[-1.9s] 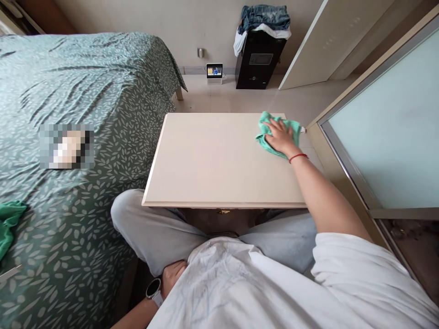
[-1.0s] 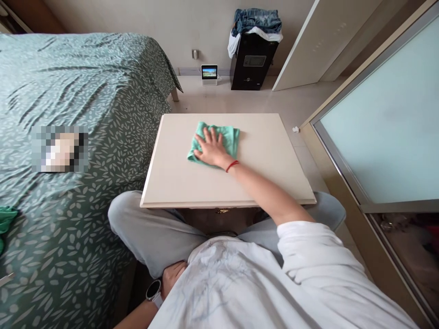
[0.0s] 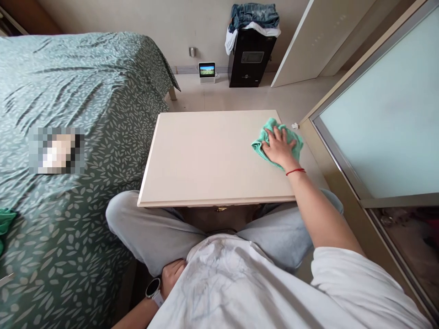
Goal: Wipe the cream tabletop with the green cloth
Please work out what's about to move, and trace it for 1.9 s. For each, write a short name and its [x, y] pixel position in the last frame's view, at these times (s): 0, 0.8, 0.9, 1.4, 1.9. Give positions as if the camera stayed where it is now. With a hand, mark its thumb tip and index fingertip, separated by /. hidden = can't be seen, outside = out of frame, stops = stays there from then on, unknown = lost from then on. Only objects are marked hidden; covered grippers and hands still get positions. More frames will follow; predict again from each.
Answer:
mint green cleaning cloth: [277, 143] [168, 169] [161, 179] [233, 151] [289, 180]
right hand: [262, 141]/[264, 130] [147, 182]/[144, 163] [142, 196]/[134, 179] [216, 157]/[212, 143] [272, 169]/[283, 159]

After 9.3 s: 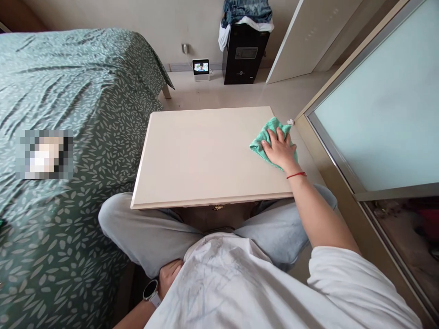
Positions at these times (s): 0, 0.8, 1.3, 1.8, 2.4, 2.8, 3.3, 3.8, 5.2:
mint green cleaning cloth: [274, 143] [167, 167] [219, 157] [274, 169] [168, 171] [183, 183] [279, 166] [217, 180] [287, 180]
right hand: [261, 140]/[264, 130] [148, 179]/[146, 161] [207, 168]/[198, 152] [255, 165]/[262, 153] [146, 184]/[150, 162] [167, 202]/[158, 181] [265, 164]/[269, 152] [193, 186]/[202, 167] [277, 198]/[266, 171]

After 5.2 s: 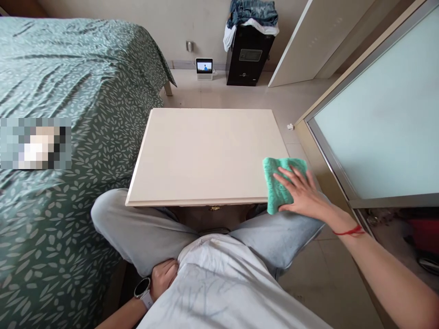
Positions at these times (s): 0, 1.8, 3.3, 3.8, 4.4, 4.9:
mint green cleaning cloth: [285, 184] [221, 114] [257, 125] [157, 138] [229, 128] [271, 148]
right hand: [274, 202]/[265, 174] [208, 109]/[213, 106] [237, 121]/[247, 111] [139, 150]/[137, 135] [213, 133]/[211, 121] [254, 139]/[262, 132]

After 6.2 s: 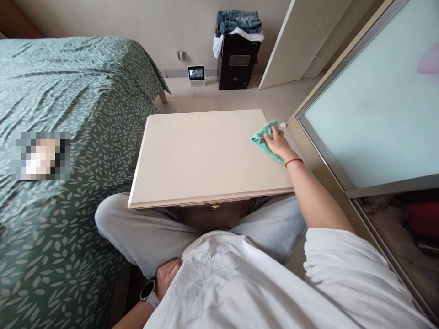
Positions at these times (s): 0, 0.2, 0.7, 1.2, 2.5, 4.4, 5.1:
mint green cleaning cloth: [268, 140] [274, 156] [218, 152] [152, 186] [222, 180] [252, 121] [276, 177]
right hand: [264, 135]/[268, 129] [270, 147]/[279, 142] [198, 154]/[207, 140] [141, 202]/[128, 190] [202, 191]/[202, 170] [240, 115]/[242, 112] [265, 171]/[267, 161]

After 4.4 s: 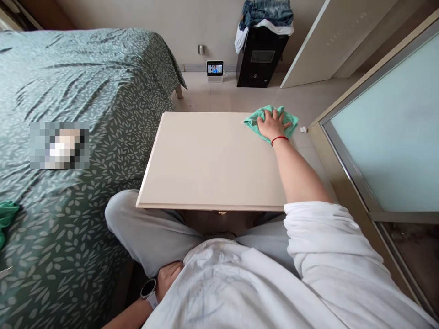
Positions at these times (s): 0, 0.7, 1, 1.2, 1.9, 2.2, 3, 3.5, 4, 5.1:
mint green cleaning cloth: [271, 124] [293, 190] [282, 150] [268, 132] [167, 158] [204, 142] [280, 157] [172, 159] [222, 151] [195, 161]
right hand: [259, 117]/[261, 113] [281, 182]/[284, 171] [270, 144]/[277, 137] [250, 128]/[258, 119] [149, 171]/[143, 160] [189, 150]/[183, 138] [260, 148]/[270, 140] [149, 171]/[149, 153] [204, 158]/[199, 145] [174, 169]/[176, 150]

